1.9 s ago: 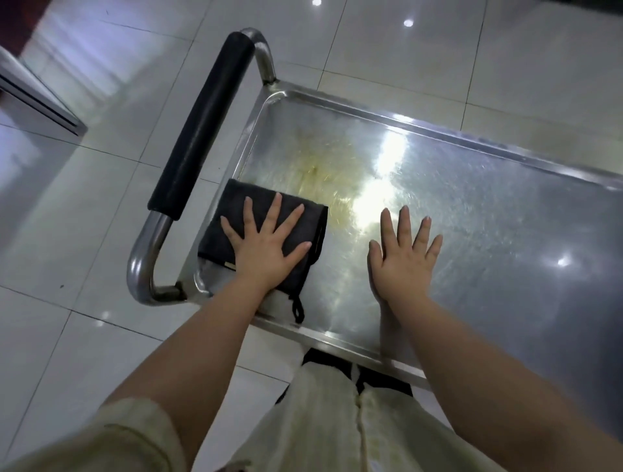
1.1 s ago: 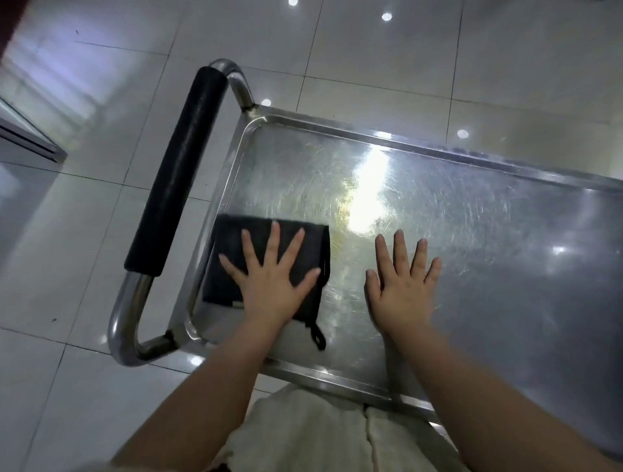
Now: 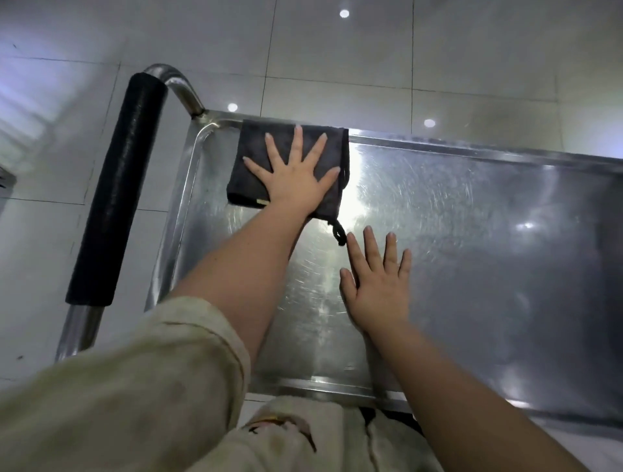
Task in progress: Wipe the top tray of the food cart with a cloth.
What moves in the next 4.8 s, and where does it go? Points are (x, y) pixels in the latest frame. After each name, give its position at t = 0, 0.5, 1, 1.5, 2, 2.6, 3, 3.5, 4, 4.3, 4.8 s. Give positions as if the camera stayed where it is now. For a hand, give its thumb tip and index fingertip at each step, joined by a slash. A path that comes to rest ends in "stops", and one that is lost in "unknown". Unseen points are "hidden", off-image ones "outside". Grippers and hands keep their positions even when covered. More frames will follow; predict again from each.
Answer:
dark folded cloth: (289, 168) (262, 331) (222, 176) (359, 180) (465, 194) (266, 190) (222, 196) (355, 221) (391, 213) (233, 241) (393, 251)
left hand: (337, 167)/(319, 137) (314, 344)/(299, 300) (272, 173)/(254, 141) (412, 178)/(390, 147) (524, 200)/(500, 166) (313, 187)/(295, 152) (271, 193)/(251, 161) (411, 220)/(385, 187) (445, 221)/(421, 185) (284, 235)/(259, 202) (450, 260)/(428, 220)
right hand: (347, 268)/(355, 237) (347, 266)/(355, 233) (362, 271)/(365, 240) (420, 268)/(432, 235) (506, 283)/(525, 255) (503, 284)/(519, 258) (467, 288)/(476, 255) (462, 291)/(471, 258) (467, 291)/(482, 256) stops

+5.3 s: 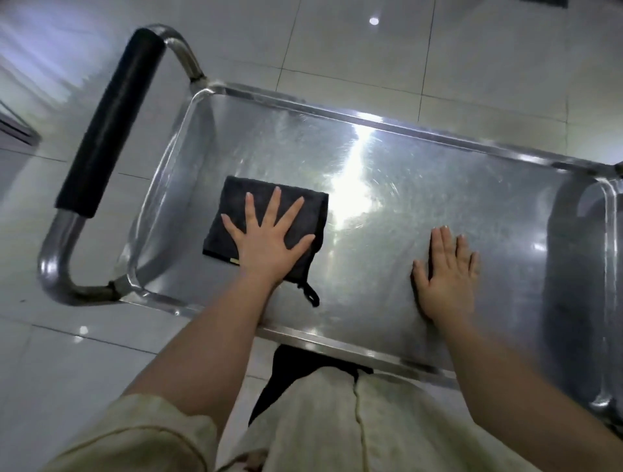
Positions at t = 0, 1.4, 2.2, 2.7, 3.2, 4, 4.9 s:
dark folded cloth: (267, 228) (185, 262) (341, 296) (172, 271) (382, 317) (399, 321) (391, 324)
left hand: (311, 234)/(296, 199) (232, 259)/(212, 225) (389, 316)/(375, 272) (216, 277)/(202, 237) (431, 346)/(421, 296) (357, 352)/(368, 325) (391, 279)/(399, 268)
right hand: (421, 260)/(440, 232) (422, 262)/(439, 233) (425, 261)/(439, 233) (423, 261)/(438, 233) (443, 255)/(439, 232) (381, 366)/(392, 343) (424, 304)/(431, 291)

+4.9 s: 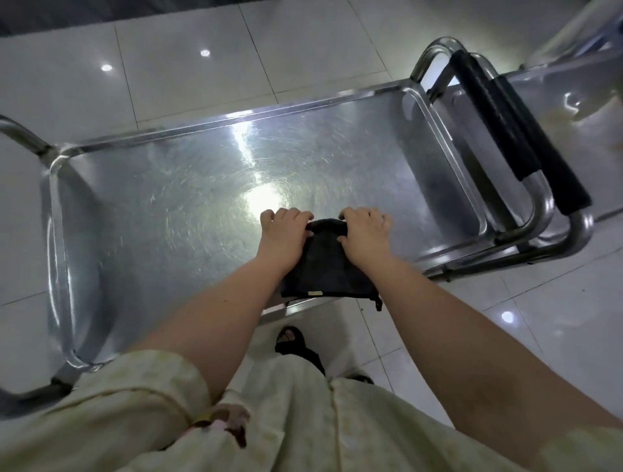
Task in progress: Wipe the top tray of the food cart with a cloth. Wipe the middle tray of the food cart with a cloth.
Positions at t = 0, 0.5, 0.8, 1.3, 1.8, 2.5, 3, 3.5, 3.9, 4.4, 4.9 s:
dark folded cloth: (328, 261) (366, 241) (421, 354) (359, 393) (356, 317) (379, 260) (374, 252) (364, 236) (329, 240) (362, 260) (398, 257)
left hand: (307, 226)/(309, 216) (316, 235)/(320, 228) (348, 358)/(376, 341) (317, 410)/(326, 395) (335, 316)/(333, 308) (308, 252)/(303, 234) (306, 251)/(299, 233) (305, 250)/(299, 234) (301, 250)/(292, 234) stops
right hand: (342, 231)/(342, 219) (392, 228)/(387, 223) (480, 317)/(463, 312) (392, 388)/(381, 382) (375, 308)/(366, 301) (356, 261)/(361, 241) (352, 253)/(356, 231) (342, 236)/(350, 216) (304, 248)/(307, 227) (337, 259)/(346, 239) (374, 252)/(385, 235)

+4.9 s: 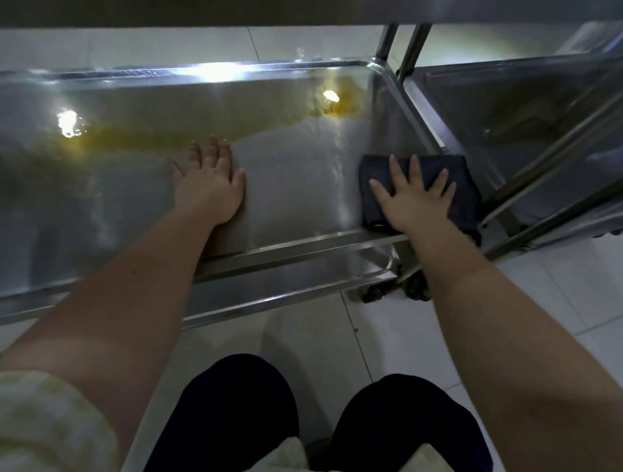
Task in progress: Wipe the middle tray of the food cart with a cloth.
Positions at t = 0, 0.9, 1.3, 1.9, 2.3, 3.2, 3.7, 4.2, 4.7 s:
dark folded cloth: (420, 195) (283, 125) (301, 198) (277, 144) (294, 163) (277, 127) (326, 110) (374, 110) (364, 118)
left hand: (240, 167)/(223, 141) (216, 143)/(209, 118) (217, 144)/(214, 120) (212, 145)/(206, 117) (219, 143)/(211, 119) (222, 147)/(199, 119) (225, 147)/(205, 119) (226, 147)/(205, 117) (220, 146)/(204, 119)
right hand: (372, 180)/(395, 156) (244, 123)/(254, 98) (266, 211)/(263, 170) (238, 146)/(243, 117) (258, 164)/(258, 132) (242, 132)/(245, 106) (291, 110)/(301, 87) (343, 107)/(355, 90) (331, 117)/(346, 98)

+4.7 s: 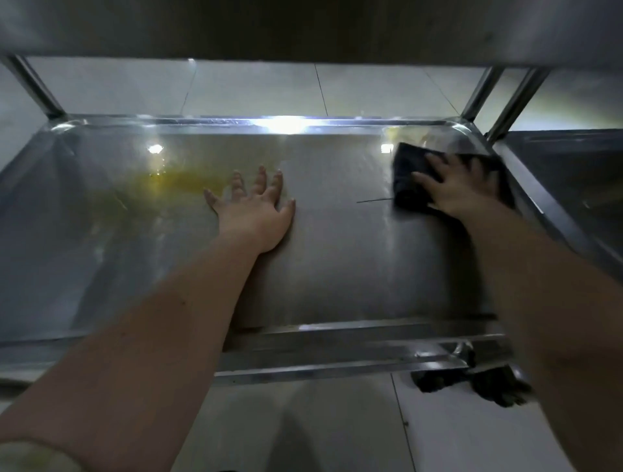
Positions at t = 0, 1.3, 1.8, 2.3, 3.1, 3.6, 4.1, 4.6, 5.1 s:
dark folded cloth: (452, 180) (485, 264) (339, 272) (124, 258) (180, 257) (258, 198) (167, 196) (203, 173) (147, 169)
left hand: (291, 196)/(278, 168) (291, 197)/(279, 169) (345, 243)/(340, 209) (175, 253)/(160, 216) (234, 258)/(214, 215) (307, 203)/(289, 170) (215, 194)/(200, 164) (248, 172)/(234, 144) (191, 171)/(178, 143)
right hand: (413, 176)/(430, 157) (438, 254)/(455, 222) (389, 237)/(395, 210) (350, 256)/(367, 220) (319, 231)/(333, 201) (313, 231)/(329, 199) (291, 214)/(318, 180) (283, 203)/(307, 169) (283, 203)/(306, 169)

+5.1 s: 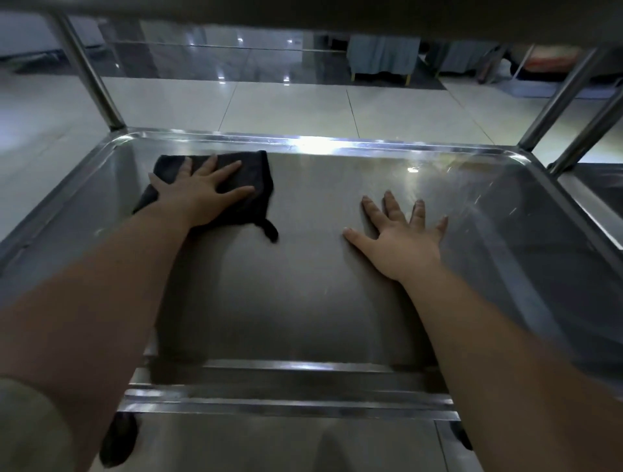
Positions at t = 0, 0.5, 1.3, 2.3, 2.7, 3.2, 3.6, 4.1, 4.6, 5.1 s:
dark folded cloth: (208, 188) (297, 193) (219, 209) (195, 183) (118, 188) (110, 221) (185, 254) (12, 301) (181, 318) (166, 326)
left hand: (253, 191)/(238, 163) (361, 196)/(343, 168) (278, 212)/(264, 182) (254, 178)/(237, 155) (182, 185)/(168, 160) (176, 215)/(169, 184) (253, 255)/(242, 215) (100, 282)/(92, 237) (268, 326)/(243, 264) (259, 330)/(232, 266)
right hand: (347, 229)/(368, 194) (348, 227)/(367, 193) (346, 229)/(367, 196) (256, 229)/(276, 189) (254, 230)/(274, 190) (256, 230)/(276, 191) (261, 232)/(279, 194) (269, 257)/(278, 224) (276, 285)/(282, 244) (277, 285)/(283, 244)

